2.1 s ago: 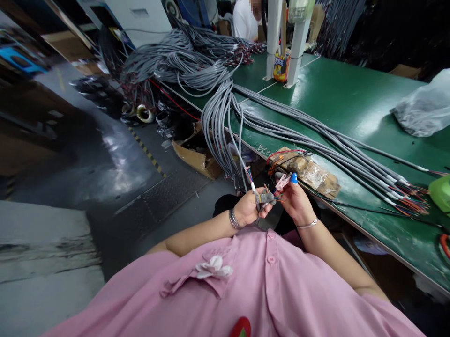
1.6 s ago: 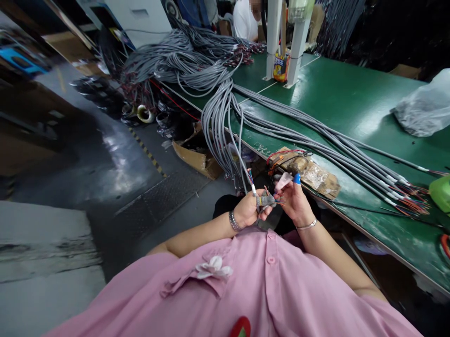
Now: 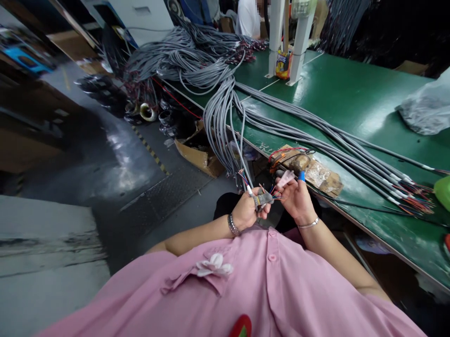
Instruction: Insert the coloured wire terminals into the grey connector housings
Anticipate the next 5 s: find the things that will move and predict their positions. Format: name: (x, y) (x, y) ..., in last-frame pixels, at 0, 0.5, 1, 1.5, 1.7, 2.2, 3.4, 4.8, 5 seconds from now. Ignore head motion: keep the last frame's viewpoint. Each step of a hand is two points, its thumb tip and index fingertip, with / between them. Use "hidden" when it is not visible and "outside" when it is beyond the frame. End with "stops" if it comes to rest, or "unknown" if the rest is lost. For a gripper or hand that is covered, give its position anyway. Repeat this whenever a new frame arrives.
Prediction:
left hand: (270, 195)/(268, 200) (271, 192)/(269, 195) (271, 193)/(269, 198) (269, 192)/(268, 196) (271, 192)/(269, 196) (270, 195)/(268, 199) (275, 206)/(270, 211) (270, 197)/(265, 201) (271, 192)/(267, 199)
right hand: (299, 173)/(284, 178) (293, 175)/(283, 179) (298, 174)/(283, 179) (293, 178)/(285, 183) (294, 176)/(283, 182) (295, 176)/(282, 183) (280, 196)/(280, 203) (285, 181)/(279, 186) (290, 179)/(282, 184)

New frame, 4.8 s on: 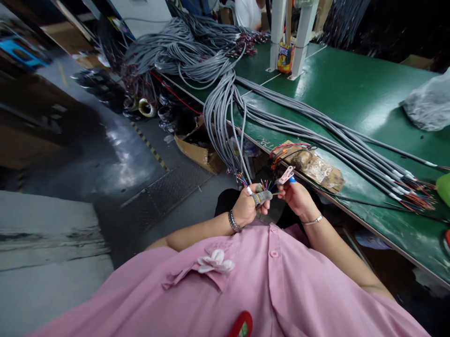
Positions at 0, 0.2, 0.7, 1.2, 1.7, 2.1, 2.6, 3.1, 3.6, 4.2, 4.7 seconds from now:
left hand: (271, 192)/(266, 197) (273, 188)/(268, 194) (276, 187)/(273, 194) (275, 188)/(272, 195) (273, 193)/(270, 200) (267, 189)/(264, 195) (273, 186)/(268, 192) (275, 186)/(269, 192) (273, 188)/(268, 194) (272, 183)/(266, 190) (274, 184)/(269, 191)
right hand: (287, 177)/(280, 182) (292, 174)/(283, 180) (296, 169)/(283, 175) (300, 171)/(285, 177) (280, 192)/(279, 194) (285, 185)/(281, 189) (297, 169)/(283, 175) (294, 167)/(286, 171) (301, 169)/(284, 172) (293, 173)/(287, 180) (295, 169)/(287, 172)

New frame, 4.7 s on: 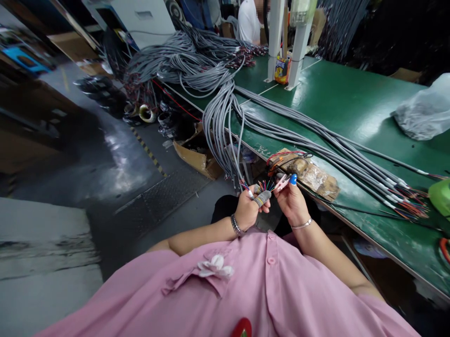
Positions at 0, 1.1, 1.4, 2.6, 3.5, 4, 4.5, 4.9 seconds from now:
grey cable with coloured wire ends: (250, 194) (254, 196) (254, 197) (240, 198) (239, 212) (239, 207) (242, 198) (241, 200)
left hand: (270, 192)/(266, 198) (273, 196)/(268, 201) (272, 196)/(268, 201) (267, 204)/(269, 200) (276, 230)/(274, 227) (275, 221)/(270, 220) (271, 204)/(271, 210) (271, 209)/(269, 216)
right hand: (291, 177)/(284, 180) (293, 177)/(284, 181) (292, 177)/(284, 181) (275, 210)/(274, 200) (272, 223)/(273, 219) (273, 213)/(272, 213) (277, 208)/(277, 208) (273, 208)/(273, 203)

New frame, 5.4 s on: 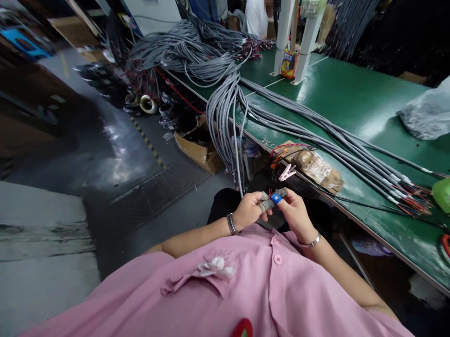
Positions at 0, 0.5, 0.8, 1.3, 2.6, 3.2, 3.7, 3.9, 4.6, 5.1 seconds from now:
grey cable with coloured wire ends: (243, 192) (242, 189) (243, 189) (242, 187) (250, 178) stops
left hand: (274, 204)/(270, 209) (272, 198)/(267, 205) (272, 197)/(268, 202) (269, 194)/(265, 199) (282, 193)/(275, 197) (283, 193)/(274, 195) (282, 198)/(272, 199) (280, 192)/(272, 196) stops
right hand: (274, 196)/(275, 199) (274, 198)/(275, 198) (276, 199)/(276, 200) (279, 194)/(276, 195) (294, 175)/(285, 180) (295, 169)/(285, 177) (299, 170)/(284, 173) (296, 171)/(287, 175) stops

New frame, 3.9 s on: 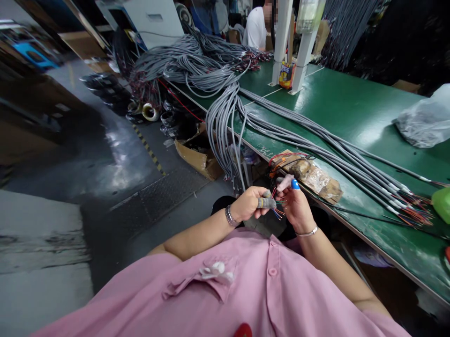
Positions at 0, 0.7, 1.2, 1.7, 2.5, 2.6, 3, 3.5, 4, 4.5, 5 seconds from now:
left hand: (278, 203)/(271, 206) (278, 202)/(271, 205) (279, 201)/(272, 205) (276, 204)/(269, 208) (277, 201)/(271, 204) (277, 202)/(271, 206) (273, 200)/(269, 204) stops

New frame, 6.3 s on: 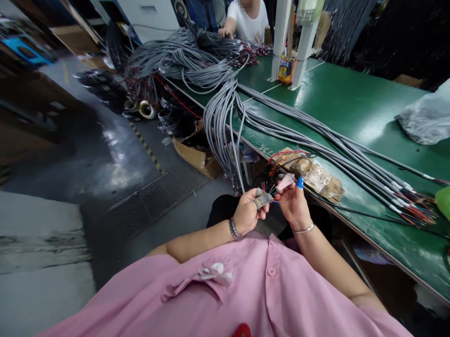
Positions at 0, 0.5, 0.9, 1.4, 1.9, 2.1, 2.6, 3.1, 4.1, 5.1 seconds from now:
grey cable with coloured wire ends: (244, 190) (243, 189) (243, 189) (244, 190) (241, 194) (242, 196) (243, 202) (245, 199) (240, 196) (239, 195)
left hand: (270, 195)/(265, 201) (267, 193)/(265, 198) (270, 193)/(265, 199) (269, 195)/(266, 200) (264, 201)/(260, 206) (266, 204)/(261, 209) (274, 214)/(269, 218) (274, 208)/(272, 213) (265, 201)/(265, 208) (264, 200)/(264, 206)
right hand: (299, 179)/(287, 182) (298, 180)/(288, 185) (293, 178)/(284, 180) (295, 178)/(285, 182) (280, 196)/(275, 200) (273, 200)/(274, 203) (272, 206)/(271, 207) (275, 204)/(275, 206) (268, 198)/(269, 202) (268, 198)/(270, 201)

